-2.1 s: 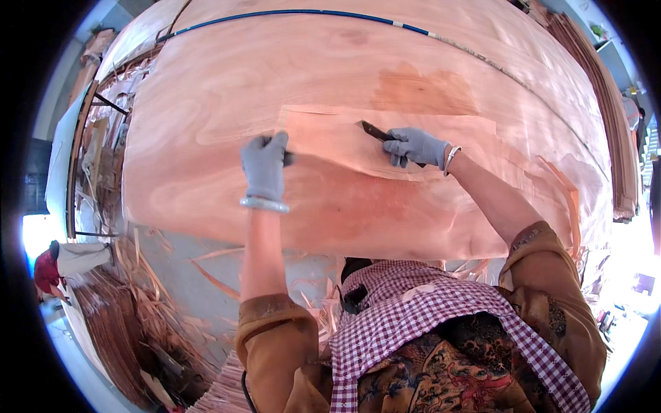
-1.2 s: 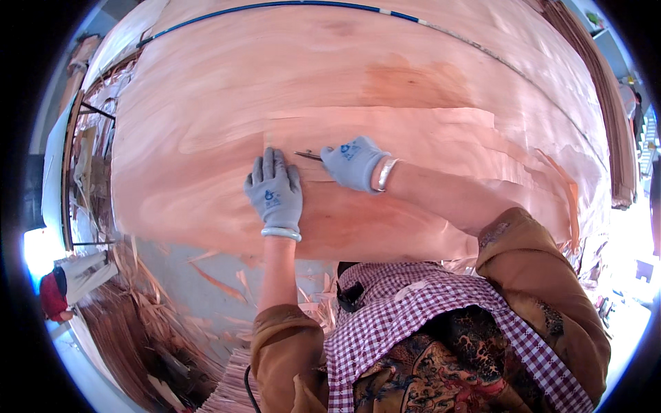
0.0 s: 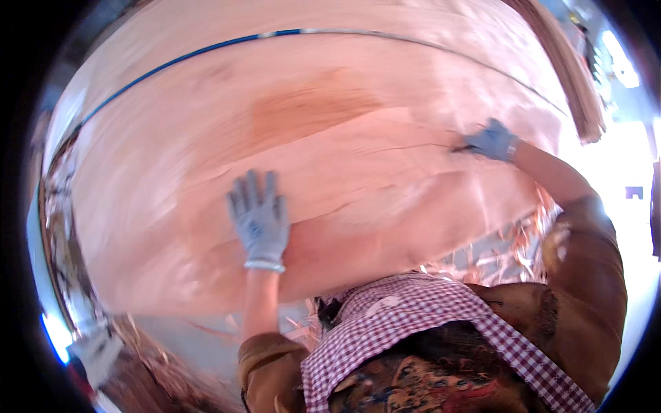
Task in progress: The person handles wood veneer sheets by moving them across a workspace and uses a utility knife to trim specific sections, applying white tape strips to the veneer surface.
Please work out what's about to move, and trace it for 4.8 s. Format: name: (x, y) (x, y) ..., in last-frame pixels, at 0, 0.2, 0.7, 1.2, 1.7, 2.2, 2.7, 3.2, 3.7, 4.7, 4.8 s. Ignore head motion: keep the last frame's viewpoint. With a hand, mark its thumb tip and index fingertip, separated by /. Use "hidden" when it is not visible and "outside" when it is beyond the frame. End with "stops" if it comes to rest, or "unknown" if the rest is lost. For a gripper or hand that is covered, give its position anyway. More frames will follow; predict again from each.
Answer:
black utility knife: (463, 149) (425, 118) (224, 187) (351, 131) (397, 135) (400, 144) (450, 169) (465, 133) (463, 289) (441, 278) (443, 260)
left hand: (281, 197)/(272, 172) (296, 185)/(285, 160) (297, 185)/(280, 165) (295, 187)/(280, 163) (288, 188)/(275, 164) (286, 190)/(272, 167) (283, 191)/(271, 167) (278, 192)/(266, 169) (292, 190)/(276, 177) stops
right hand: (476, 154)/(472, 153) (435, 128)/(435, 125) (244, 176)/(243, 169) (368, 136)/(367, 130) (411, 143)/(413, 137) (418, 156)/(419, 152) (461, 182)/(464, 179) (471, 144)/(468, 132) (460, 299)/(462, 293) (445, 295)/(439, 279) (438, 273)/(434, 261)

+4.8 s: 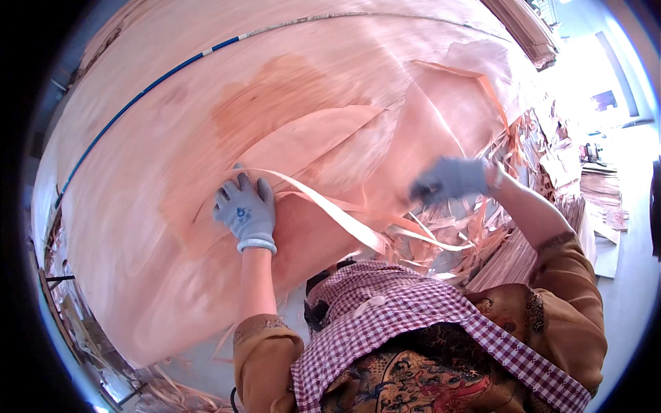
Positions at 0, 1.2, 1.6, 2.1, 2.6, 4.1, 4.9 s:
black utility knife: (421, 192) (283, 154) (285, 156) (340, 207) (390, 303) (262, 264) (259, 265)
white tape strip: hidden hidden hidden hidden hidden (301, 304) (262, 286)
left hand: (260, 183)/(241, 179) outside/(207, 412) (238, 290)/(236, 272) (188, 274)/(188, 266) (185, 256)/(181, 244) (256, 283)/(263, 286) (250, 279)/(255, 276)
right hand: (421, 206)/(414, 197) (297, 174)/(298, 164) (294, 181)/(299, 164) (336, 229)/(337, 215) (392, 319)/(385, 314) (269, 295)/(266, 279) (267, 293)/(269, 285)

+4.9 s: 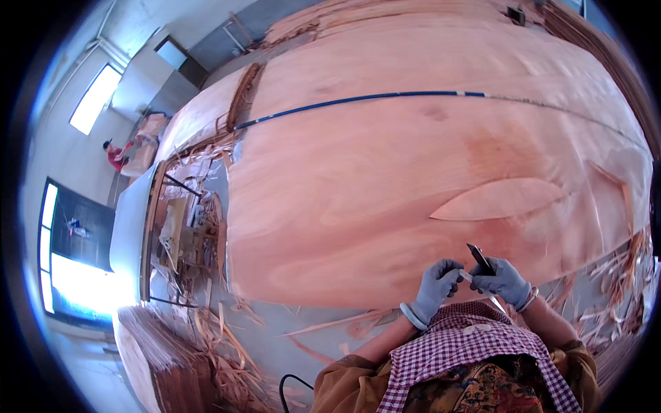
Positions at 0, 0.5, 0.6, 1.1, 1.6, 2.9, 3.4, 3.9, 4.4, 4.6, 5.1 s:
black utility knife: (479, 259) (471, 260) (467, 263) (454, 275) (441, 261) (448, 277) (472, 242) (451, 214) (460, 226) (460, 233) (546, 260)
white tape strip: (468, 278) (461, 277) (458, 279) (444, 299) (425, 274) (431, 285) (452, 252) (469, 256) (476, 271) (470, 267) (514, 267)
left hand: (459, 269)/(461, 270) (451, 271)/(448, 275) (448, 274)/(444, 277) (420, 291)/(413, 288) (419, 274)/(421, 275) (411, 268)/(409, 269) (429, 237)/(424, 239) (424, 217)/(421, 214) (444, 251)/(446, 230) stops
right hand: (475, 282)/(475, 279) (469, 282)/(468, 278) (465, 285)/(464, 280) (456, 299)/(455, 298) (435, 287)/(434, 282) (446, 296)/(445, 292) (464, 260)/(464, 262) (454, 235)/(456, 236) (458, 242)/(463, 244) (457, 255)/(459, 257) (526, 285)/(521, 277)

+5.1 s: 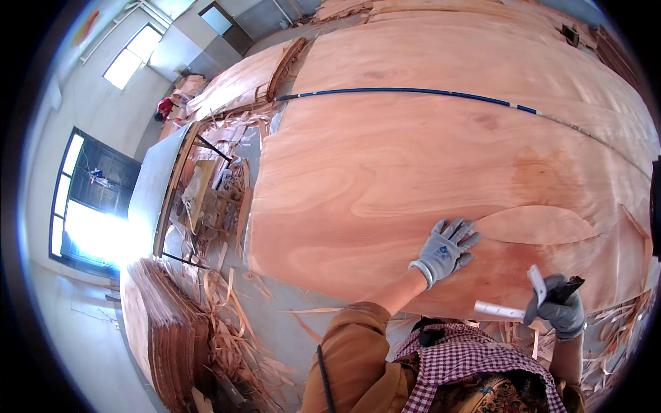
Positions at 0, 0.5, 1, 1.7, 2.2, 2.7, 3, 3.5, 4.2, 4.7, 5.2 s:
black utility knife: (566, 289) (617, 302) (617, 242) (592, 220) (595, 246) (572, 203) (570, 208) (578, 226) (558, 235) (495, 192) (500, 217)
white tape strip: (535, 289) (593, 340) (608, 245) (587, 268) (589, 283) (572, 245) (568, 253) (567, 232) (549, 242) (491, 206) (495, 224)
left hand: (470, 256)/(476, 235) (481, 247)/(485, 225) (566, 251)/(572, 232) (579, 242)/(584, 226) (579, 241)/(587, 233) (552, 231)/(560, 217) (562, 228)/(569, 214) (553, 223)/(560, 208) (539, 251)/(549, 232) (485, 221)/(485, 198) (488, 227)/(492, 205)
right hand: (542, 310)/(540, 301) (606, 304)/(606, 303) (610, 253)/(607, 253) (590, 238)/(588, 239) (592, 255)/(588, 257) (571, 220)/(570, 219) (572, 227)/(572, 230) (573, 241)/(570, 241) (553, 249)/(549, 249) (498, 210)/(498, 210) (499, 229)/(502, 234)

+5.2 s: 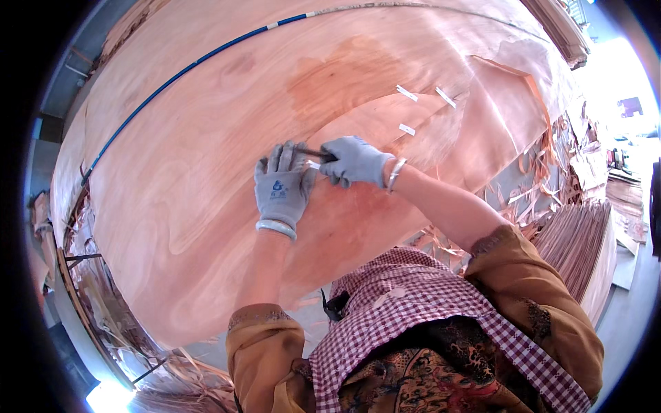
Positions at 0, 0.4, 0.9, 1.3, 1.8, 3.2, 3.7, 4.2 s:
black utility knife: (315, 154) (335, 147) (415, 220) (319, 307) (237, 265) (182, 280) (164, 282) (96, 195)
large veneer sheet: (346, 191) (346, 191) (346, 191) (346, 191) (245, 231) (183, 266) (154, 258) (95, 219)
long blue pole: (273, 26) (273, 26) (273, 26) (273, 26) (273, 26) (273, 26) (273, 26) (226, 83)
left hand: (309, 171)/(300, 145) (350, 191)/(341, 162) (324, 287)/(325, 275) (353, 354)/(347, 346) (305, 403)/(300, 397) (167, 351)/(170, 347) (152, 332)/(156, 329) (118, 285)/(122, 282)
right hand: (321, 168)/(329, 169) (351, 163)/(357, 156) (416, 240)/(411, 242) (331, 322)/(324, 318) (242, 275)/(254, 261) (180, 287)/(192, 285) (165, 285)/(170, 284) (97, 198)/(97, 193)

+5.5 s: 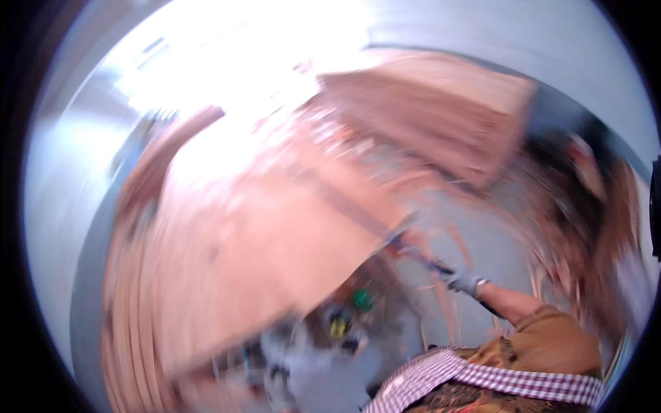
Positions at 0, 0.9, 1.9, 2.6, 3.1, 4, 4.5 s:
black utility knife: (442, 268) (473, 290) (434, 249) (489, 178) (522, 122) (536, 86) (529, 81)
large veneer sheet: (305, 212) hidden (295, 179) (388, 140) (433, 91) (487, 68) (484, 70)
long blue pole: (413, 253) hidden (409, 253) (503, 266) (541, 184) (549, 133) (541, 110)
left hand: (282, 364)/(281, 358) (403, 226)/(402, 227) (285, 246)/(280, 241) (439, 221)/(436, 222) (475, 154)/(473, 158) (501, 97)/(493, 93) (495, 87)/(491, 87)
right hand: (439, 280)/(441, 281) (409, 289)/(404, 282) (427, 257)/(428, 252) (489, 185)/(481, 187) (520, 127)/(517, 129) (535, 88)/(534, 90) (529, 84)/(527, 85)

